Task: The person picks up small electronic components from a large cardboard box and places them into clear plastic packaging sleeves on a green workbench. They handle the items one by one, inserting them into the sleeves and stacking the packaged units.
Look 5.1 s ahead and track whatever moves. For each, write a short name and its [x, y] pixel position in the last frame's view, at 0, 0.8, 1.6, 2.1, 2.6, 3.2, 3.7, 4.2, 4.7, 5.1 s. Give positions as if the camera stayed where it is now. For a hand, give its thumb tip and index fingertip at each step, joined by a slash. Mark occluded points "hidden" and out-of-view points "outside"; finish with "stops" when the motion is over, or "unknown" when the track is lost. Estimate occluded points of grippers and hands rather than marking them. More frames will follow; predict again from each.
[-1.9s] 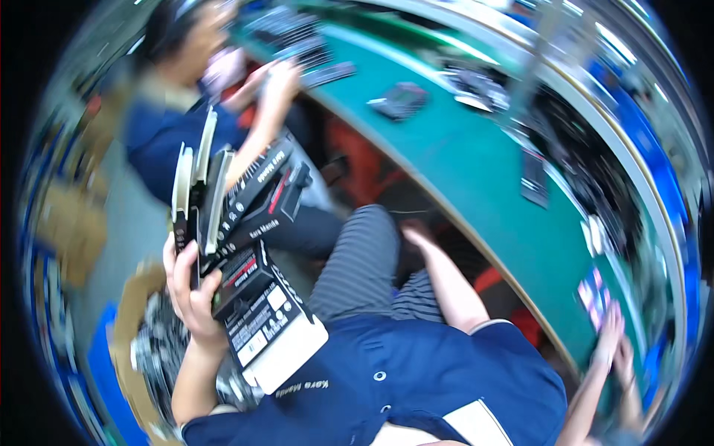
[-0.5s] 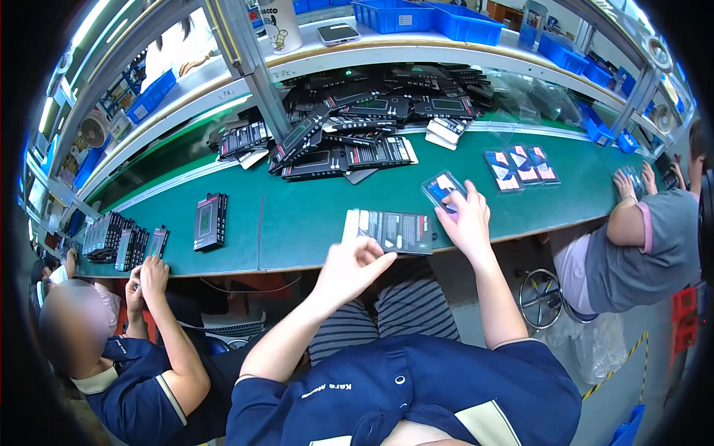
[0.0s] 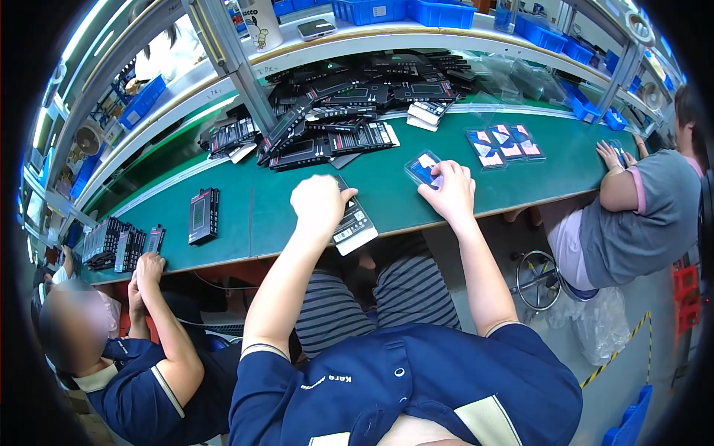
black retail box: [348, 217] [355, 202] [345, 171] [349, 177] [347, 183] [347, 180] [343, 181] [346, 180] [272, 213] [252, 214]
clear blister pack with blue and pink part: [425, 171] [412, 199] hidden hidden hidden hidden hidden hidden hidden hidden
left hand: [356, 196]/[326, 189] [372, 228]/[375, 195] [388, 198]/[324, 162] [392, 203]/[337, 164] [386, 207]/[339, 175] [385, 203]/[341, 182] [360, 186]/[336, 176] [343, 178]/[329, 177] [271, 214]/[239, 192] [379, 229]/[371, 186]
right hand: [426, 188]/[438, 174] [423, 220]/[413, 196] [374, 162]/[355, 155] [385, 167]/[369, 156] [371, 178]/[361, 170] [354, 166]/[342, 160] [369, 176]/[361, 169] [363, 176]/[373, 166] [345, 210]/[348, 190] [407, 195]/[403, 184]

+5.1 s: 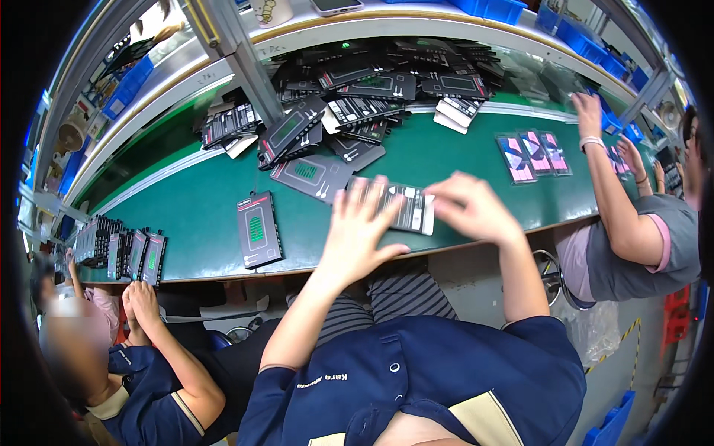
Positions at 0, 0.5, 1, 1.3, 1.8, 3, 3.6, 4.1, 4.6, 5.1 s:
black retail box: [390, 207] [386, 221] [369, 196] [354, 208] [358, 214] [252, 229] [252, 229] [252, 229] [252, 229] hidden
black retail box: [311, 175] [311, 175] [311, 175] [311, 175] [311, 175] [377, 220] [381, 208] [350, 214] [346, 210] [255, 210]
clear blister pack with blue and pink part: [515, 157] [457, 192] hidden hidden hidden hidden hidden hidden hidden hidden
clear blister pack with blue and pink part: [535, 153] [535, 153] [535, 153] [535, 153] [535, 153] [461, 191] hidden hidden hidden hidden
left hand: [401, 243]/[397, 197] [398, 251]/[387, 199] [397, 221]/[348, 172] [341, 190]/[322, 186] [343, 205]/[328, 208] [385, 251]/[376, 201] [394, 239]/[369, 180] [344, 200]/[321, 189] [315, 193]/[303, 177] [286, 225]/[245, 192]
right hand: [436, 209]/[431, 195] [461, 214]/[467, 193] [424, 184]/[411, 152] [370, 199]/[362, 192] [358, 223]/[376, 196] [460, 210]/[475, 197] [402, 221]/[388, 184] [369, 195]/[369, 185] [354, 220]/[373, 207] [305, 144]/[289, 132]

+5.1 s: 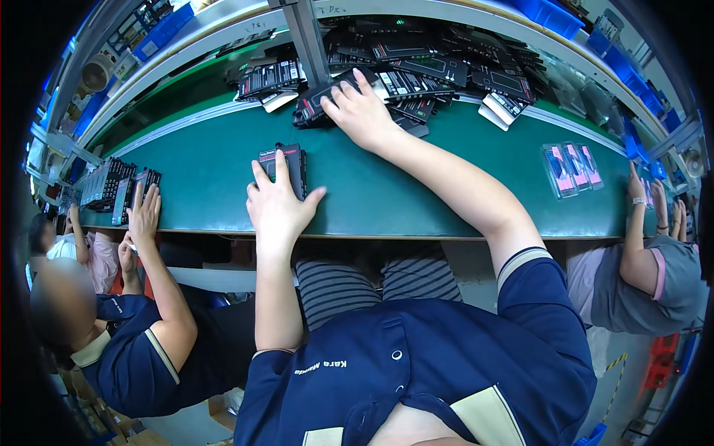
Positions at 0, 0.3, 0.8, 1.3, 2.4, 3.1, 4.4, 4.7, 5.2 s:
black retail box: [283, 171] [264, 168] [260, 180] [260, 180] [260, 180] hidden hidden hidden hidden
black retail box: [331, 96] [387, 134] [435, 142] [436, 196] [411, 192] [256, 184] hidden hidden hidden
black retail box: hidden hidden [460, 140] [460, 140] [460, 140] [406, 189] [409, 180] [404, 189] [358, 195]
clear blister pack with blue and pink part: [558, 169] [558, 169] [556, 158] [483, 210] hidden hidden hidden hidden hidden
left hand: [311, 192]/[273, 152] [288, 188]/[264, 143] [435, 171]/[435, 138] [430, 222]/[436, 174] [402, 180]/[387, 176] [367, 194]/[353, 152] [431, 193]/[385, 160] [389, 170]/[367, 157] [346, 170]/[332, 156]
right hand: [342, 113]/[327, 99] [427, 140]/[403, 108] [548, 165]/[560, 156] [483, 234]/[490, 210] [411, 198]/[432, 178] [427, 217]/[426, 186] [434, 171]/[413, 152] [417, 173]/[417, 161] [370, 233]/[385, 228]

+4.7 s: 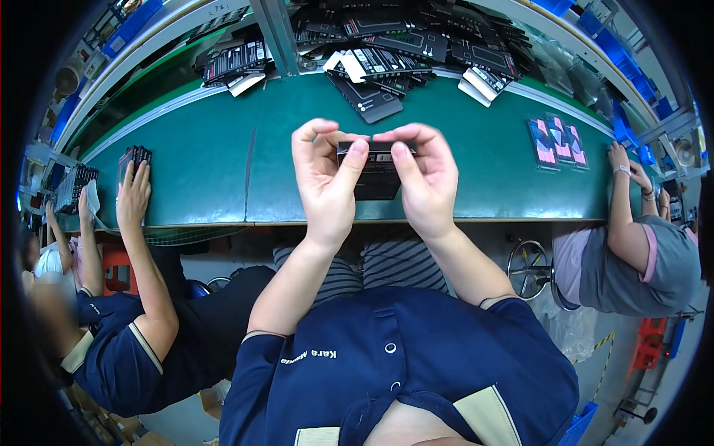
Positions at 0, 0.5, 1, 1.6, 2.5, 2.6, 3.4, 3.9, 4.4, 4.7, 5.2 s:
black retail box: [376, 168] [328, 176] [246, 179] [246, 179] [246, 179] [246, 179] hidden hidden hidden hidden hidden
black retail box: hidden hidden [370, 136] [380, 181] [382, 164] [381, 166] [249, 167] [238, 177] stops
black retail box: hidden hidden [397, 83] [397, 83] [397, 83] [397, 83] [394, 84] [380, 177] [388, 180] [380, 187] [381, 157]
clear blister pack with blue and pink part: [542, 142] [542, 142] [542, 142] [484, 159] hidden hidden hidden hidden hidden hidden hidden
clear blister pack with blue and pink part: [560, 138] [560, 138] [560, 138] [560, 138] [560, 138] [560, 138] [560, 138] [560, 138] [466, 162] [439, 189] hidden
left hand: [360, 148]/[336, 134] [316, 149]/[304, 135] [360, 181]/[358, 145] [383, 183]/[374, 151] [369, 136]/[353, 131] [368, 138]/[353, 133] [248, 168]/[227, 143] [382, 218]/[381, 167] [395, 209]/[393, 151] [392, 215]/[390, 159] [409, 167]/[359, 137]
right hand: [392, 150]/[392, 138] [343, 216]/[358, 210] [378, 208]/[373, 162] [475, 174]/[488, 162] [409, 151]/[402, 139] [407, 152]/[402, 140] [381, 126]/[374, 110] [529, 128]/[539, 122] [463, 184]/[478, 165] [452, 214]/[437, 186] [419, 147]/[394, 127]

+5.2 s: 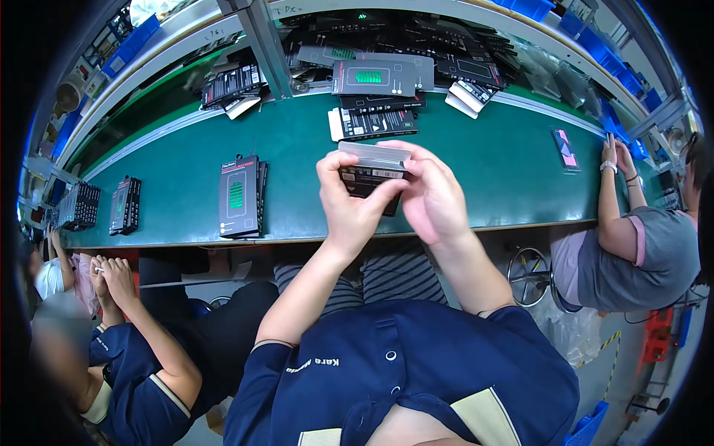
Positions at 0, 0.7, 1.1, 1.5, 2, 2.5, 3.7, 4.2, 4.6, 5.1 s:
black retail box: [373, 174] [374, 180] [236, 195] [236, 194] [236, 194] [236, 194] [236, 194] hidden hidden hidden
black retail box: [373, 123] [373, 123] [374, 123] [353, 171] [374, 201] [401, 193] [352, 176] [234, 191] [197, 172] [173, 171]
clear blister pack with blue and pink part: [566, 149] [566, 149] [566, 149] [566, 149] [513, 160] [437, 200] hidden hidden hidden hidden
left hand: [400, 182]/[352, 156] [332, 163]/[316, 146] [227, 196]/[208, 175] [375, 218]/[369, 176] [371, 235]/[366, 206] [402, 221]/[401, 169] [315, 157]/[313, 144] [243, 215]/[203, 198] [224, 194]/[189, 181] [205, 201]/[170, 196]
right hand: [409, 163]/[384, 145] [371, 204]/[391, 196] [392, 158]/[399, 130] [505, 148]/[511, 139] [505, 174]/[522, 171] [432, 218]/[418, 189] [364, 202]/[379, 194] [350, 187]/[354, 181] [358, 190]/[360, 184] [364, 160]/[370, 146]

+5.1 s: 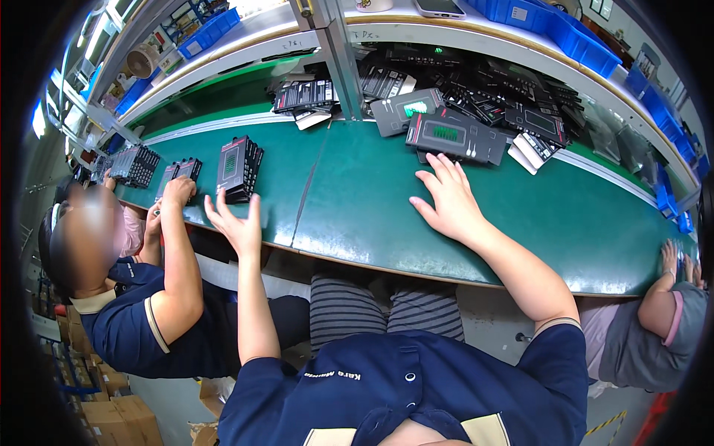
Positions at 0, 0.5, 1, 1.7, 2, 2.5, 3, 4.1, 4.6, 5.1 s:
left hand: [259, 202]/[226, 189] [227, 400]/[211, 403] [302, 430]/[301, 434] [307, 428]/[303, 427] [339, 431]/[323, 421] [338, 436]/[320, 424] [314, 439]/[310, 437] outside outside outside
right hand: [417, 198]/[425, 185] [358, 242]/[345, 224] [328, 212]/[313, 200] [339, 195]/[326, 183] [337, 195]/[323, 183] [332, 197]/[321, 182] [322, 201]/[302, 183] [331, 177]/[315, 163] [322, 203]/[305, 185] [325, 210]/[302, 196]

